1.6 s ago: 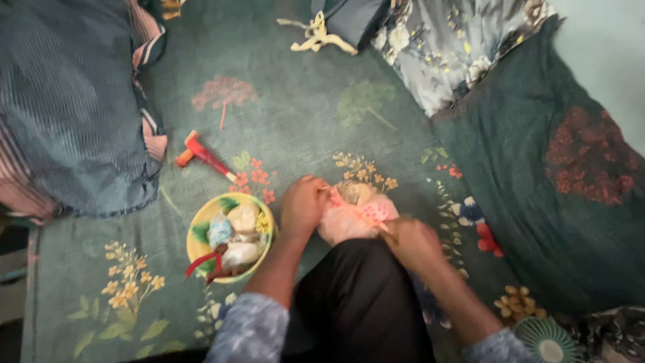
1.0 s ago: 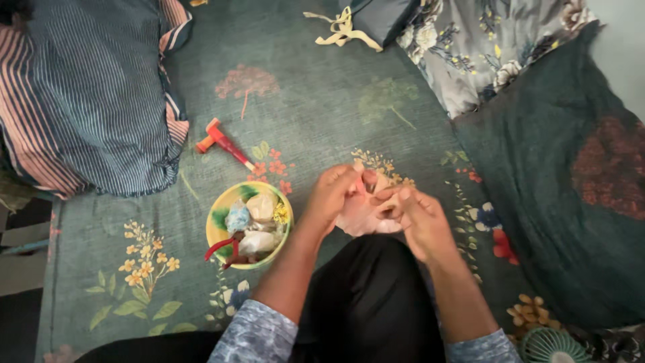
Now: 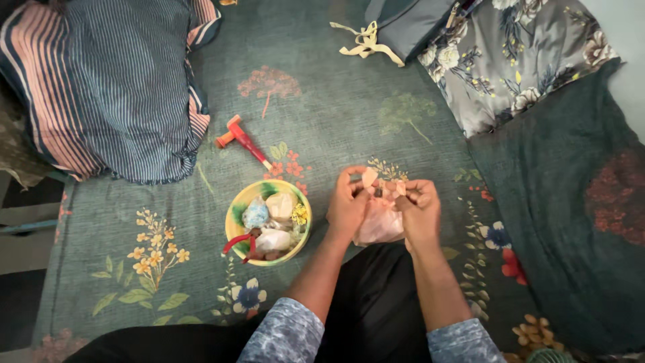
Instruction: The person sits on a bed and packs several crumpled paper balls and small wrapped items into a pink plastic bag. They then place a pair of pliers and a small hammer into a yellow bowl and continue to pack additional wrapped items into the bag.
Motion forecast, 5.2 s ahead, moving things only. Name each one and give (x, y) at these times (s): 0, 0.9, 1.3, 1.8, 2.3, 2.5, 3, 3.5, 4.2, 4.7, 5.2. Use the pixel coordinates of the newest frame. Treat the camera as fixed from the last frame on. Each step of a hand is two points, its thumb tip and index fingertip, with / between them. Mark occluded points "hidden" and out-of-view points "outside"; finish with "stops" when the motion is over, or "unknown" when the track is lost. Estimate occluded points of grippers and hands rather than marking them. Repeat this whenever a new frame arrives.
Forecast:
pink plastic bag: (380, 216) (380, 225) (381, 225) (387, 223) (375, 220) (372, 224) (370, 232) (375, 216) (371, 222) (373, 215) (365, 216)
left hand: (371, 191)/(367, 175) (383, 201)/(387, 190) (383, 201)/(380, 198) (383, 207)/(382, 201) (375, 194)/(374, 191) (372, 195)/(372, 194) (375, 211)/(381, 200) (369, 204)/(369, 198) (377, 200)/(375, 207) (362, 189)/(363, 193) (348, 199)/(344, 187)
right hand: (396, 194)/(404, 185) (393, 207)/(395, 188) (390, 198)/(387, 194) (391, 190)/(393, 186) (378, 202)/(389, 192) (379, 204)/(382, 190) (384, 216)/(384, 214) (401, 199)/(404, 193) (382, 209)/(386, 211) (386, 221)/(392, 225) (376, 223)/(389, 194)

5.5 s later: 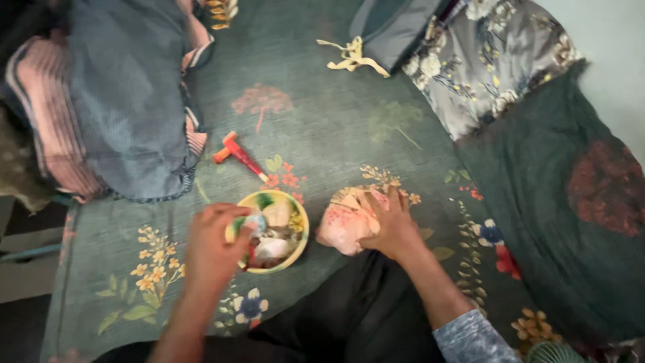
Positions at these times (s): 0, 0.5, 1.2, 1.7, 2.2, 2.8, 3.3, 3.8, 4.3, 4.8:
pink plastic bag: (350, 220) (355, 222) (251, 152) (159, 212) (163, 202) stops
yellow and green bowl: (268, 232) (268, 232) (268, 232) (268, 232) (268, 232) (266, 240) (268, 238) (262, 227) (236, 227) (236, 227)
dark brown pliers: hidden hidden (265, 272) (265, 272) (265, 272) (265, 272) (265, 272) (265, 272) (256, 257) (232, 247)
left hand: (251, 225)/(247, 212) (160, 216)/(150, 207) (84, 271)/(118, 252) (122, 250)/(150, 234) (133, 242)/(148, 232) (199, 230)/(197, 223) (234, 233)/(233, 231) (228, 235)/(232, 232) (212, 219)/(208, 209) (239, 242)/(245, 229)
right hand: (360, 248)/(366, 193) (371, 223)/(374, 205) (261, 147)/(262, 126) (154, 202)/(155, 183) (215, 195)/(214, 176) (301, 227)/(307, 213) (300, 230)/(298, 212) (290, 225)/(294, 195) (275, 255)/(269, 240) (273, 227)/(269, 221)

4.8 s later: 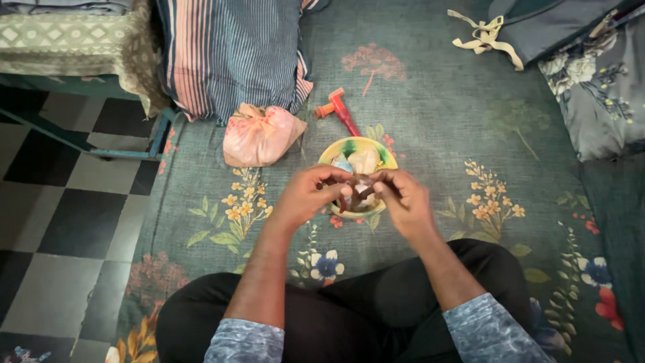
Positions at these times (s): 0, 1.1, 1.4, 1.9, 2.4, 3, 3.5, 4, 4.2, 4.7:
red-handled pliers: (340, 203) (340, 203) (340, 203) (326, 192) (322, 193) (333, 159) (370, 158) (434, 135) (413, 170) (413, 177)
dark brown pliers: (359, 192) (439, 144) (422, 153) (415, 175) (419, 172) (419, 172) (419, 172) (419, 172) (419, 172) hidden
left hand: (350, 190)/(353, 179) (322, 167)/(319, 149) (323, 169)/(320, 153) (339, 200)/(326, 184) (335, 191)/(324, 191) (306, 166)/(312, 181) (358, 189)/(355, 186) (301, 161)/(323, 160) (314, 164)/(328, 162) (311, 162)/(327, 161)
right hand: (378, 185)/(374, 178) (450, 154)/(455, 155) (430, 160)/(438, 161) (425, 169)/(459, 155) (421, 164)/(443, 152) (421, 150)/(418, 151) (362, 172)/(353, 164) (421, 159)/(434, 143) (416, 186)/(431, 170) (409, 196)/(426, 174)

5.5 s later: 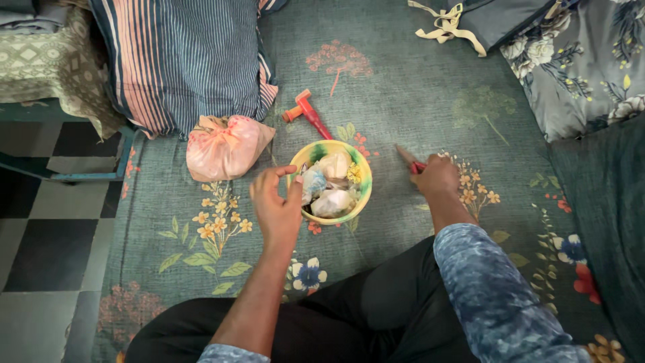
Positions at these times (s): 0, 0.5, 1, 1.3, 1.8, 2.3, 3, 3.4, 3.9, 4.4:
small blue-white wrapped packet: (313, 180) (314, 182) (326, 179) (334, 176) (390, 127) (380, 149) (383, 145) stops
small cream plastic bag: (335, 164) (335, 164) (335, 164) (335, 164) (335, 164) (335, 164) (325, 165) (326, 168) (333, 161) (354, 159)
left hand: (299, 181)/(293, 173) (318, 195)/(304, 182) (326, 191)/(316, 174) (331, 193)/(325, 178) (313, 178)/(297, 159) (295, 177)/(283, 164) (288, 175)/(278, 165) (291, 175)/(282, 166) (293, 175)/(283, 164) (335, 183)/(324, 152)
right hand: (409, 179)/(430, 164) (401, 167)/(415, 148) (381, 153)/(385, 136) (345, 195)/(339, 168) (392, 142)/(403, 125) (380, 156)/(389, 142) (341, 173)/(336, 152) (338, 184)/(333, 159) (352, 171)/(349, 151) (381, 159)/(359, 140)

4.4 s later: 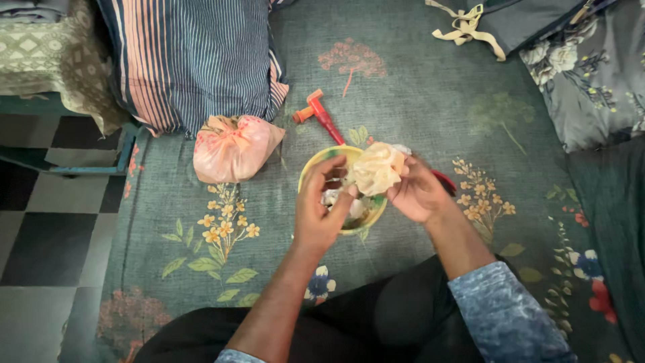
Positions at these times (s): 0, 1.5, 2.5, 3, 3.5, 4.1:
small cream plastic bag: (377, 168) (360, 182) (351, 175) (363, 179) (361, 182) (359, 188)
left hand: (353, 190)/(342, 158) (343, 195)/(344, 158) (337, 193)/(323, 152) (354, 202)/(342, 164) (358, 203)/(348, 159) (349, 197)/(340, 162)
right hand: (401, 167)/(377, 145) (393, 164)/(381, 161) (377, 186)/(376, 169) (397, 171)/(395, 164) (395, 174)/(401, 147) (403, 172)/(407, 176)

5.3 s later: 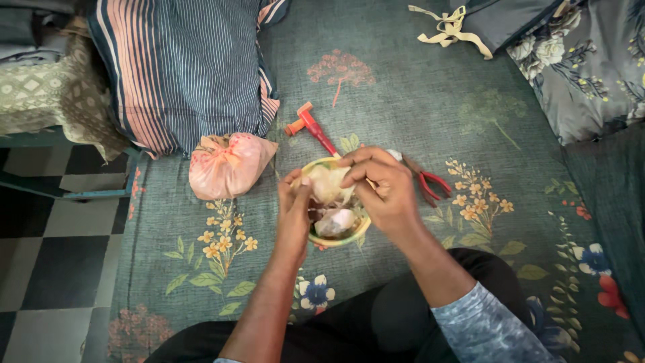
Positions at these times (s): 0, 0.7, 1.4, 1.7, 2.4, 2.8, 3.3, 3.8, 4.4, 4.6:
small cream plastic bag: (330, 185) (342, 198) (327, 196) (325, 187) (333, 190) (326, 192) (311, 192) (310, 189) (308, 188) (313, 192)
crumpled white paper ball: hidden hidden hidden hidden hidden (327, 191) (312, 199) (323, 189) (334, 192) (341, 195)
left hand: (305, 183)/(302, 173) (331, 194)/(326, 188) (317, 189)/(311, 180) (293, 190)/(285, 172) (300, 218)/(311, 208) (310, 219)/(314, 189) (301, 202)/(293, 164) (304, 211)/(284, 158) (299, 206)/(275, 159) (303, 207)/(279, 162)
right hand: (356, 182)/(347, 183) (352, 178)/(355, 154) (340, 188)/(339, 181) (352, 173)/(352, 170) (380, 176)/(376, 168) (346, 193)/(349, 183) (333, 211)/(335, 206) (335, 198)/(320, 175) (340, 205)/(328, 178) (349, 209)/(344, 193)

